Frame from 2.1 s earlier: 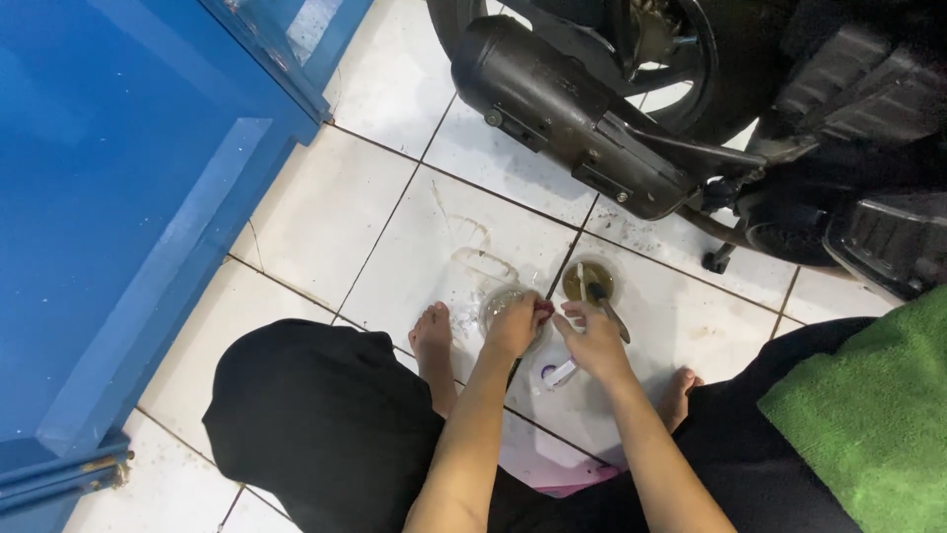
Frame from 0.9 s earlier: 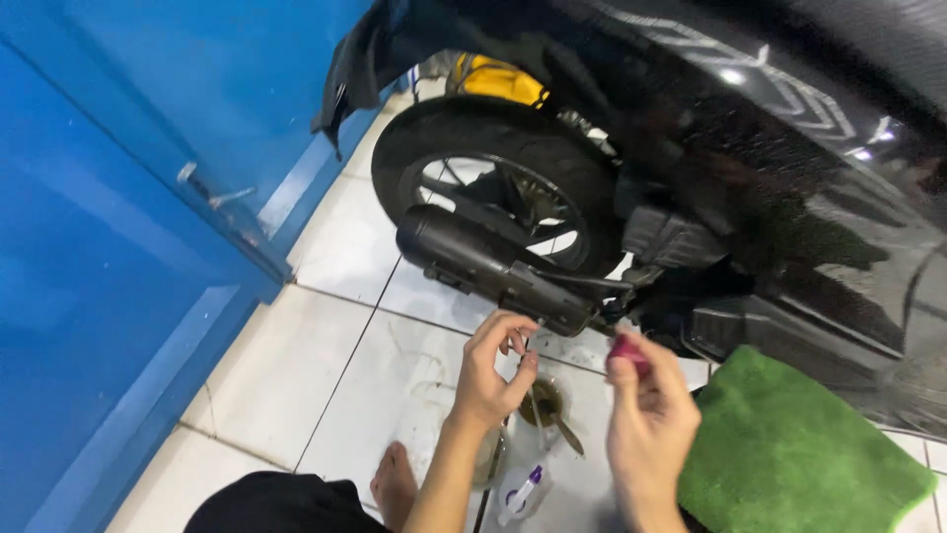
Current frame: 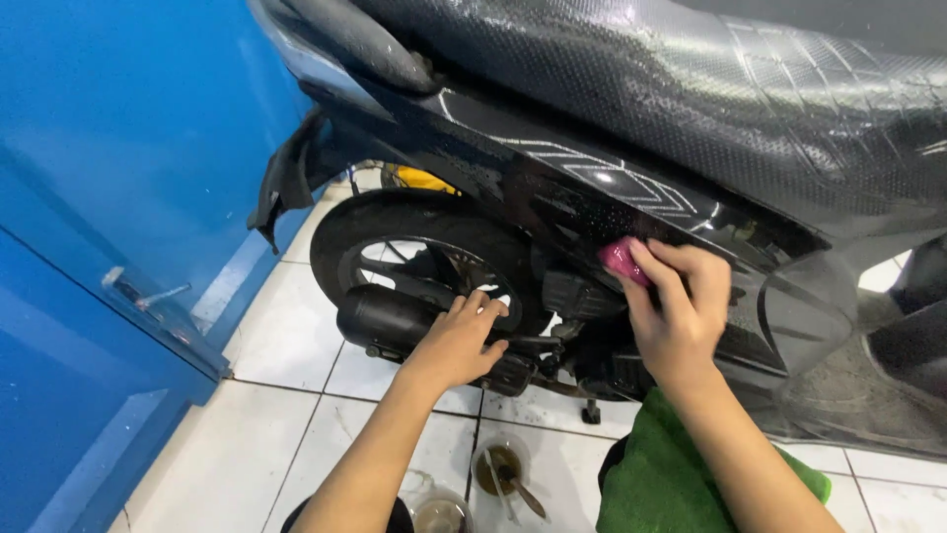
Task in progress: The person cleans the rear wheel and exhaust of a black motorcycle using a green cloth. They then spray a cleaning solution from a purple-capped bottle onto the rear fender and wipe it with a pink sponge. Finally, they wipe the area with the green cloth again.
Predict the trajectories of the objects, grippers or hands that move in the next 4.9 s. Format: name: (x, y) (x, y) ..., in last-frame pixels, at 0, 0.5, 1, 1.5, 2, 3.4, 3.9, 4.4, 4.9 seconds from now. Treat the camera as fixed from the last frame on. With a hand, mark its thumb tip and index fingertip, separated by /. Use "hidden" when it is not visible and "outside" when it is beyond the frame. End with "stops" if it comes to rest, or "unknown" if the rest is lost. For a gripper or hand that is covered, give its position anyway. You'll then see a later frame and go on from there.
small pink sponge: (623, 261) (616, 250) (657, 261) (629, 237) (620, 235) (695, 291) (765, 279) (672, 261) (612, 217)
left hand: (503, 345)/(504, 316) (566, 325)/(568, 263) (570, 323)/(573, 274) (592, 338)/(611, 301) (554, 327)/(557, 305) (564, 323)/(581, 286) (559, 324)/(572, 292) (560, 328)/(575, 297) (551, 317)/(561, 288)
right hand: (621, 260)/(636, 245) (613, 251)/(632, 234) (650, 261)/(673, 249) (624, 238)/(642, 223) (615, 231)/(626, 222) (694, 288)/(714, 284) (758, 276)/(780, 273) (668, 260)/(688, 249) (608, 212)/(621, 207)

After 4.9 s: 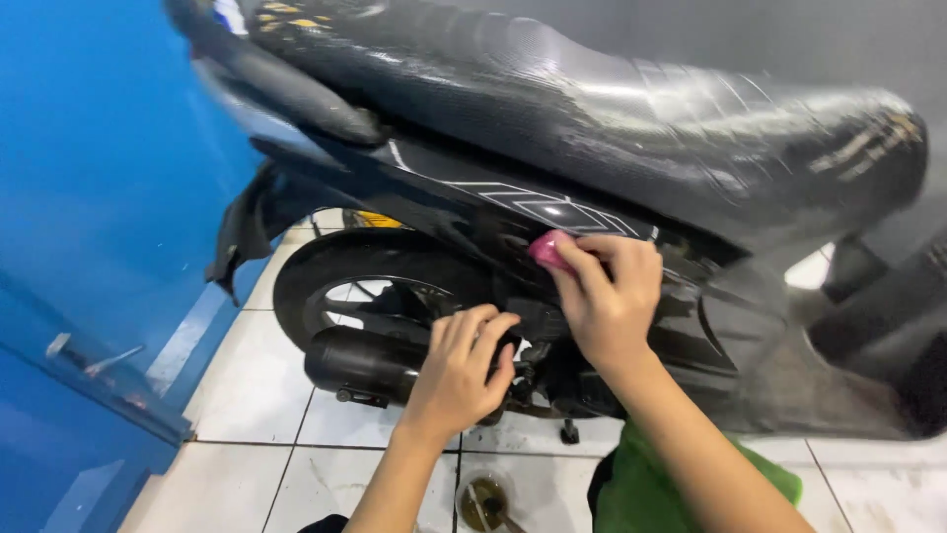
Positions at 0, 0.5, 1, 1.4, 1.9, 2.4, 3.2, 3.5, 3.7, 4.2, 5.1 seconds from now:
small pink sponge: (552, 250) (483, 237) (415, 198) (371, 180) (319, 154) (384, 175) (397, 144) (431, 177) (382, 148) (465, 163) (648, 234)
left hand: (509, 348)/(516, 319) (483, 340)/(492, 313) (476, 326)/(469, 275) (470, 323)/(465, 282) (478, 331)/(480, 295) (483, 329)/(483, 297) (479, 327)/(473, 294) (473, 328)/(467, 296) (474, 326)/(465, 298) (461, 196)/(462, 162) (506, 217)/(495, 173)
right hand: (548, 246)/(558, 240) (495, 243)/(491, 227) (420, 194)/(419, 192) (369, 177)/(375, 174) (328, 149)/(319, 146) (378, 176)/(389, 153) (392, 145)/(406, 130) (426, 177)/(438, 166) (377, 144)/(387, 132) (466, 172)/(471, 161) (644, 232)/(654, 220)

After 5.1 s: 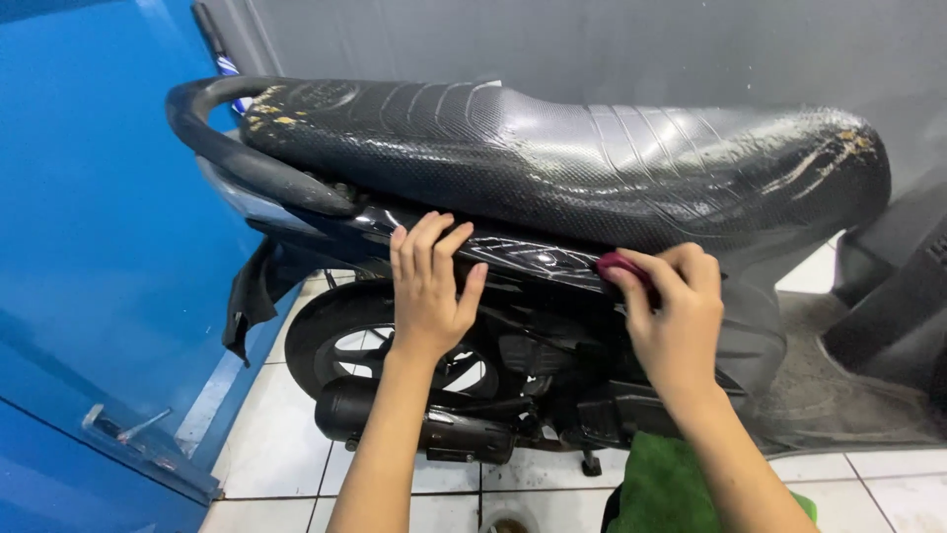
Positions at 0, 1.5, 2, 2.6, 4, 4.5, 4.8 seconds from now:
small pink sponge: (618, 268) (630, 315) (676, 345) (667, 355) (709, 381) (723, 392) (712, 388)
right hand: (615, 267)/(623, 255) (625, 311)/(630, 307) (677, 340)/(685, 333) (663, 349)/(682, 339) (715, 386)/(736, 378) (728, 394)/(745, 392) (696, 386)/(726, 390)

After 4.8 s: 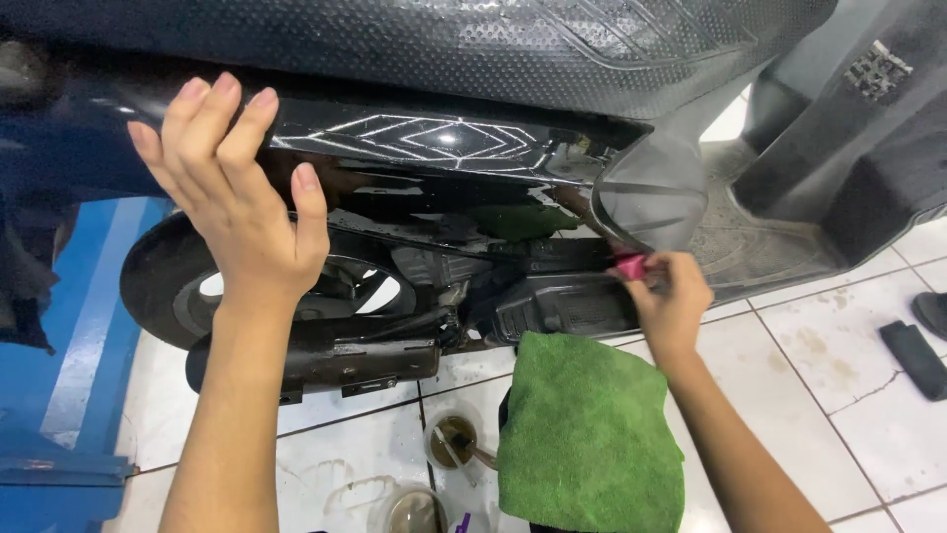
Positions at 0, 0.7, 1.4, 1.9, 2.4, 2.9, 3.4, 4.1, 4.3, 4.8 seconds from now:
small pink sponge: (630, 266) (569, 273) (515, 267) (466, 254) (450, 241) (437, 235) (432, 246) (443, 219) (457, 198) (423, 178)
left hand: (300, 166)/(270, 101) (305, 163)/(272, 97) (315, 159)/(277, 89) (306, 153)/(284, 87) (308, 158)/(285, 86) (411, 251)/(380, 237) (453, 254)/(426, 277) (463, 224)/(439, 245) (468, 193)/(448, 215) (446, 186)/(415, 198)
right hand: (614, 267)/(643, 266) (555, 275)/(579, 272) (507, 265)/(541, 269) (466, 256)/(500, 258) (454, 248)/(473, 246) (443, 242)/(457, 238) (455, 266)/(455, 240) (500, 299)/(514, 283) (491, 305)/(503, 291) (479, 311)/(489, 309)

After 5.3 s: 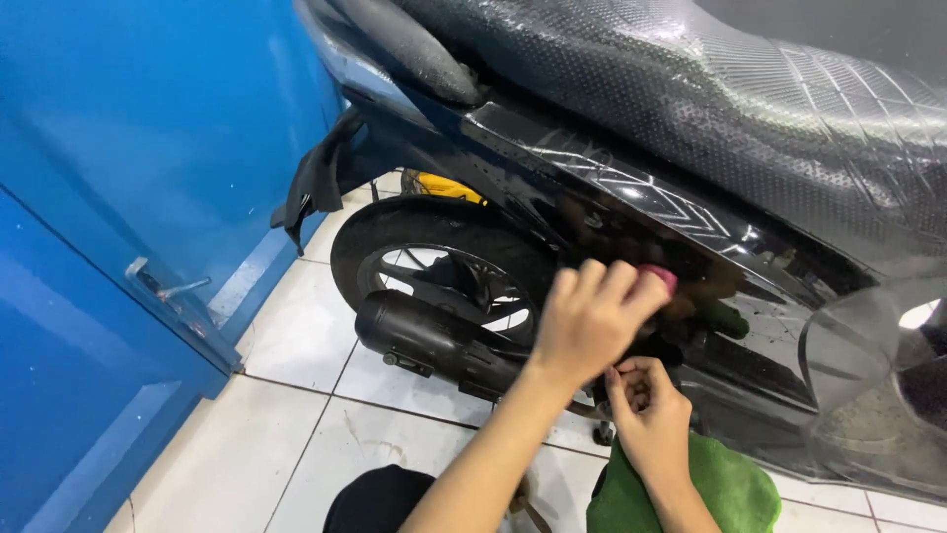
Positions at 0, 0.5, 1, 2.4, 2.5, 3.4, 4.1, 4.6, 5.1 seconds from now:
small pink sponge: (657, 281) (580, 229) (538, 195) (518, 184) (514, 191) hidden hidden (523, 142) (522, 199)
left hand: (669, 285)/(643, 285) (595, 246)/(567, 232) (549, 207)/(534, 204) (524, 196)/(525, 196) (528, 207)/(525, 202) (516, 226)/(516, 211) (468, 192)/(478, 172) (524, 178)/(517, 150) (535, 219)/(514, 194)
right hand: (609, 374)/(618, 377) (601, 381)/(610, 387) (603, 383)/(612, 389) (530, 222)/(524, 181) (530, 209)/(522, 170) (520, 220)/(508, 184) (482, 177)/(466, 140) (542, 173)/(543, 133) (530, 195)/(529, 168)

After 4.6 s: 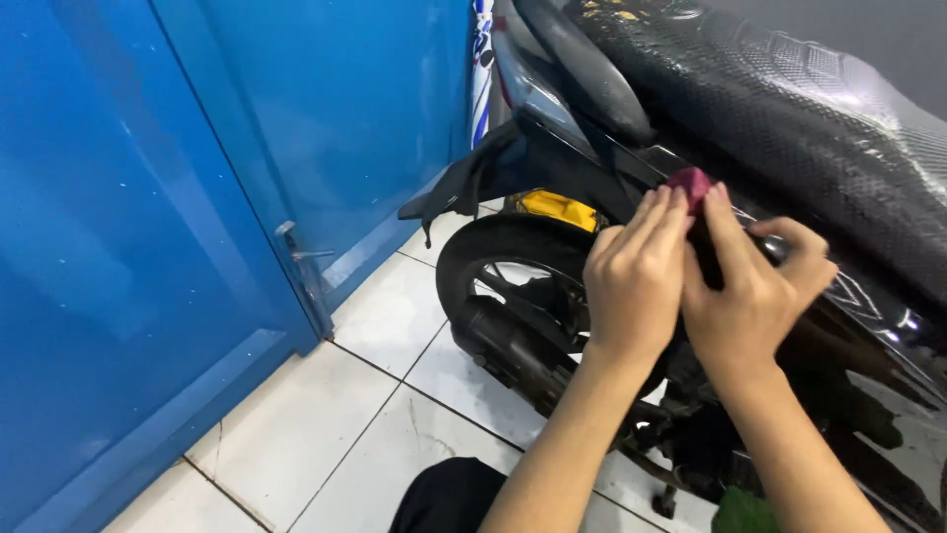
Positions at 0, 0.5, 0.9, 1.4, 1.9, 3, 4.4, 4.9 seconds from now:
small pink sponge: (690, 188) (676, 240) (692, 272) (759, 382) outside (785, 531) outside (746, 357)
green microfiber cloth: (746, 512) (746, 512) (746, 512) (746, 512) outside (891, 450) (946, 465) outside
left hand: (684, 221)/(683, 194) (685, 261)/(670, 233) (713, 291)/(708, 236) (772, 402)/(765, 373) outside (795, 532)/(795, 509) outside (753, 363)/(758, 339)
right hand: (699, 220)/(715, 183) (681, 238)/(692, 212) (714, 276)/(713, 248) (750, 399)/(779, 362) outside (765, 422)/(852, 419) (849, 464)/(900, 444) (860, 430)/outside

